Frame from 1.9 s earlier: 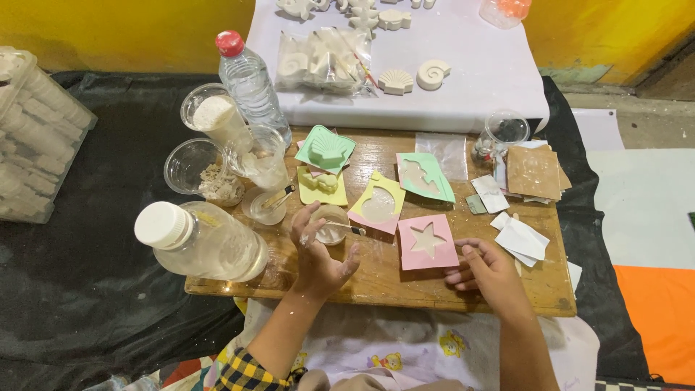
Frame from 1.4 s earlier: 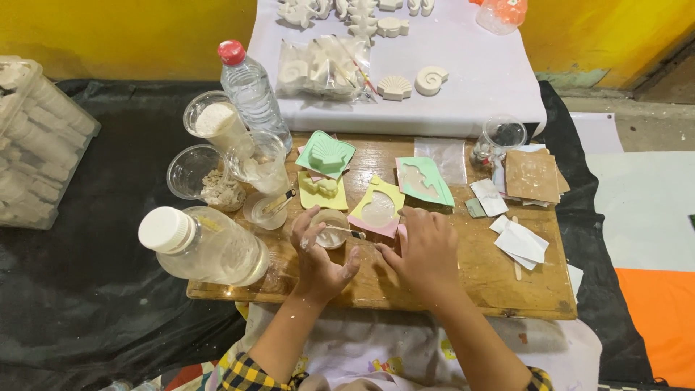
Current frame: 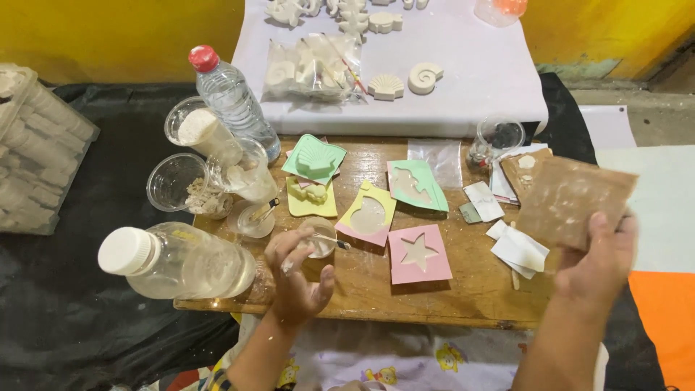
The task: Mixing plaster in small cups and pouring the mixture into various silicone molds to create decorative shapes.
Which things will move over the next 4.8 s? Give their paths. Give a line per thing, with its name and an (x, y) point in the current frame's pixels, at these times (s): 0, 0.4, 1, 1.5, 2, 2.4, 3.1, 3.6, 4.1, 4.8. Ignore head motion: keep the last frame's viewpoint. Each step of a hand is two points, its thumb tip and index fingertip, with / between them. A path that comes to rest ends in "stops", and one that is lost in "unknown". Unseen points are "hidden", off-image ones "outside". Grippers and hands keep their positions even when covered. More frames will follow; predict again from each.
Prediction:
brown cardboard square: (576, 203) (516, 258) (511, 250) (509, 249) (510, 248) (457, 213) (357, 185) (359, 183) (403, 132) (499, 73)
yellow and pink spiral shell mold: (367, 214) (374, 214) (365, 212) (364, 208) (362, 189) (357, 191) (379, 177) (380, 179) (386, 118) (497, 56)
left hand: (328, 266)/(314, 251) (368, 189)/(372, 174) (347, 175)/(362, 185) (347, 171)/(358, 182) (338, 159)/(350, 164) (319, 268)/(313, 255) (318, 277)/(310, 262) (315, 273)/(304, 263) (316, 266)/(305, 258) (315, 262)/(303, 251)
right hand: (599, 218)/(607, 204) (524, 245)/(508, 231) (518, 241)/(510, 236) (517, 240)/(505, 238) (520, 240)/(507, 237) (485, 222)/(484, 192) (366, 208)/(350, 191) (362, 208)/(345, 189) (405, 103)/(406, 117) (518, 53)/(512, 51)

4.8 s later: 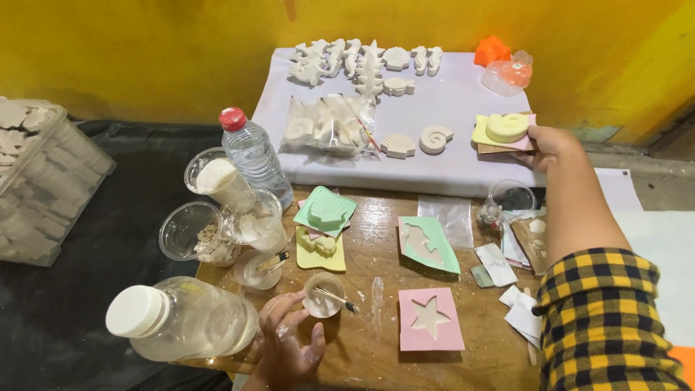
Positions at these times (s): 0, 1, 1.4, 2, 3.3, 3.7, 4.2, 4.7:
green seahorse mold: (426, 243) (426, 243) (425, 246) (418, 242) (385, 213) stops
pink star mold: (430, 318) (430, 318) (430, 318) (430, 318) (430, 318) (429, 318) (418, 292) (420, 253)
right hand: (524, 128)/(518, 125) (476, 270)/(472, 248) (460, 266)/(456, 257) (447, 254)/(443, 243) (458, 281)/(453, 275) (469, 343)/(455, 325) (436, 319)/(434, 294) (441, 269)/(432, 254)

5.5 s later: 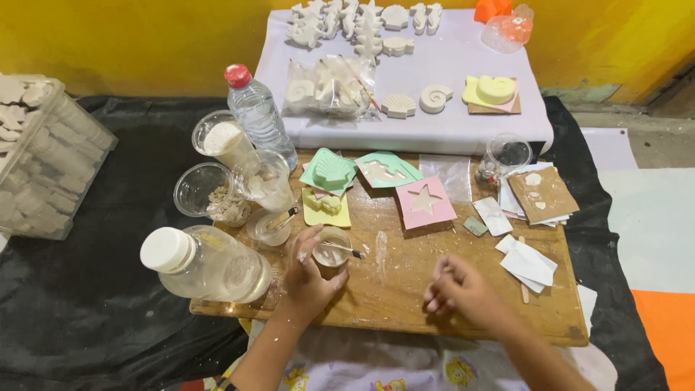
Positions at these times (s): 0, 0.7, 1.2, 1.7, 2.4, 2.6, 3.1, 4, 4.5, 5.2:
small plastic mixing cup: (331, 247) (363, 266) stops
clear plastic spoon: hidden hidden hidden (255, 182) (260, 178) (260, 176) (273, 172) (316, 174) (396, 237) (368, 262)
left hand: (349, 263)/(322, 241) (373, 288)/(351, 241) (375, 292)/(358, 241) (371, 295)/(353, 239) (367, 295)/(352, 245) (368, 293)/(351, 240) (372, 293)/(348, 236) stops
right hand: (434, 278)/(432, 288) (435, 287)/(429, 293) (320, 197)/(319, 178) (262, 169)/(268, 172) (267, 155)/(273, 169) (271, 151)/(272, 168) (315, 137)/(300, 148) (371, 151)/(361, 154) (456, 206)/(443, 213) (385, 278)/(380, 280)

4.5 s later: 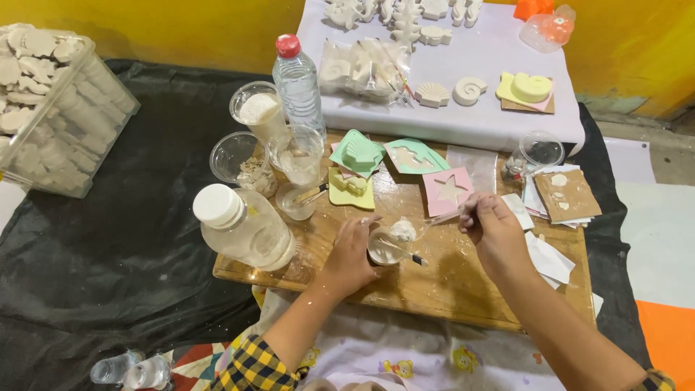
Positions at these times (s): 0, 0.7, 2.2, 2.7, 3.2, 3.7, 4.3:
clear plastic spoon: (424, 223) (399, 242) (296, 156) (297, 156) (301, 152) (310, 143) (352, 152)
right hand: (487, 197)/(473, 203) (415, 259)/(410, 261) (295, 155)/(304, 156) (304, 139)/(309, 148) (313, 124)/(311, 143) (355, 119)/(339, 125) (403, 136)/(390, 136)

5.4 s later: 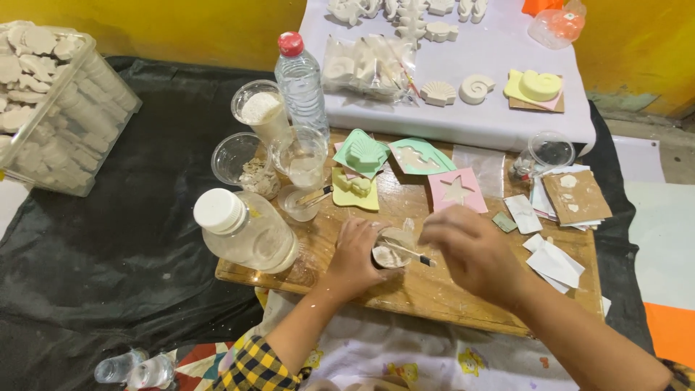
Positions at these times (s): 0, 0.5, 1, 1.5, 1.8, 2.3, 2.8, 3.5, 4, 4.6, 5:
clear plastic spoon: (407, 241) (315, 137) (304, 154) (308, 152) (314, 148) (339, 147) (421, 221) (417, 194) (298, 157) (317, 149) (333, 142)
left hand: (407, 278)/(390, 229) (406, 266)/(387, 222) (395, 274)/(386, 224) (396, 269)/(388, 224) (393, 269)/(387, 226) (400, 273)/(380, 235) (406, 273)/(389, 227) (407, 274)/(390, 225) (395, 277)/(383, 227) (400, 269)/(380, 235) (395, 276)/(379, 241)
right hand: (429, 236)/(414, 241) (343, 109)/(332, 117) (316, 127)/(315, 138) (321, 121)/(318, 137) (346, 111)/(332, 119) (389, 116)/(379, 119) (475, 188)/(456, 198) (459, 162)/(432, 175) (307, 148)/(307, 157) (354, 113)/(339, 120) (390, 123)/(375, 124)

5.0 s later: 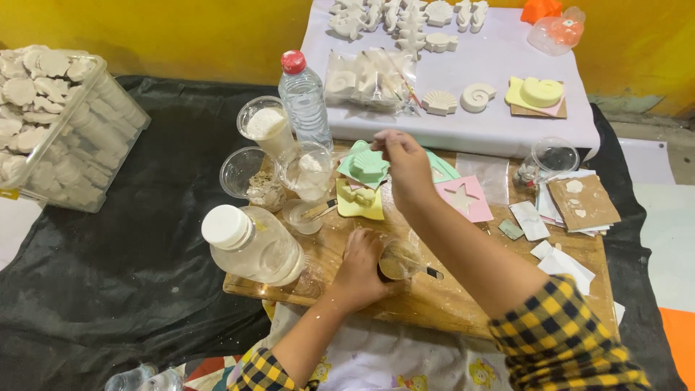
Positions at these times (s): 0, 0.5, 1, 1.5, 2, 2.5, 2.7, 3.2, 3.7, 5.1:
small plastic mixing cup: (399, 261) (398, 261) (398, 262) (397, 262) (398, 263) (423, 270) (430, 270) stops
black-tipped stirring stick: (419, 267) (419, 267) (419, 267) (419, 267) (419, 267) (437, 263) (444, 266) (446, 271) (454, 272) (454, 272)
clear plastic spoon: (337, 156) (424, 224) (412, 249) (328, 158) hidden hidden hidden hidden hidden hidden
large clear wide-mouth bottle: (257, 247) (257, 247) (257, 247) (257, 247) (257, 247) (257, 247) (257, 247) (257, 247) (256, 251) (350, 294)
white bottle cap: (225, 226) (225, 226) (225, 226) (225, 226) (225, 226) (225, 226) (225, 226) (225, 226) (228, 229) (405, 332)
left hand: (402, 288)/(385, 253) (410, 290)/(391, 246) (410, 288)/(395, 243) (412, 284)/(391, 247) (414, 281)/(392, 251) (429, 292)/(411, 255) (433, 295)/(416, 254) (332, 285)/(265, 285) (293, 260)/(222, 244) (337, 313)/(357, 266)
right hand: (393, 136)/(378, 137) (479, 190)/(461, 203) (431, 248)/(424, 253) (359, 138)/(348, 137) (414, 277)/(422, 246) (451, 269)/(446, 263) (466, 269)/(456, 265) (467, 275)/(460, 274) (482, 285)/(480, 270) (405, 339)/(406, 292)

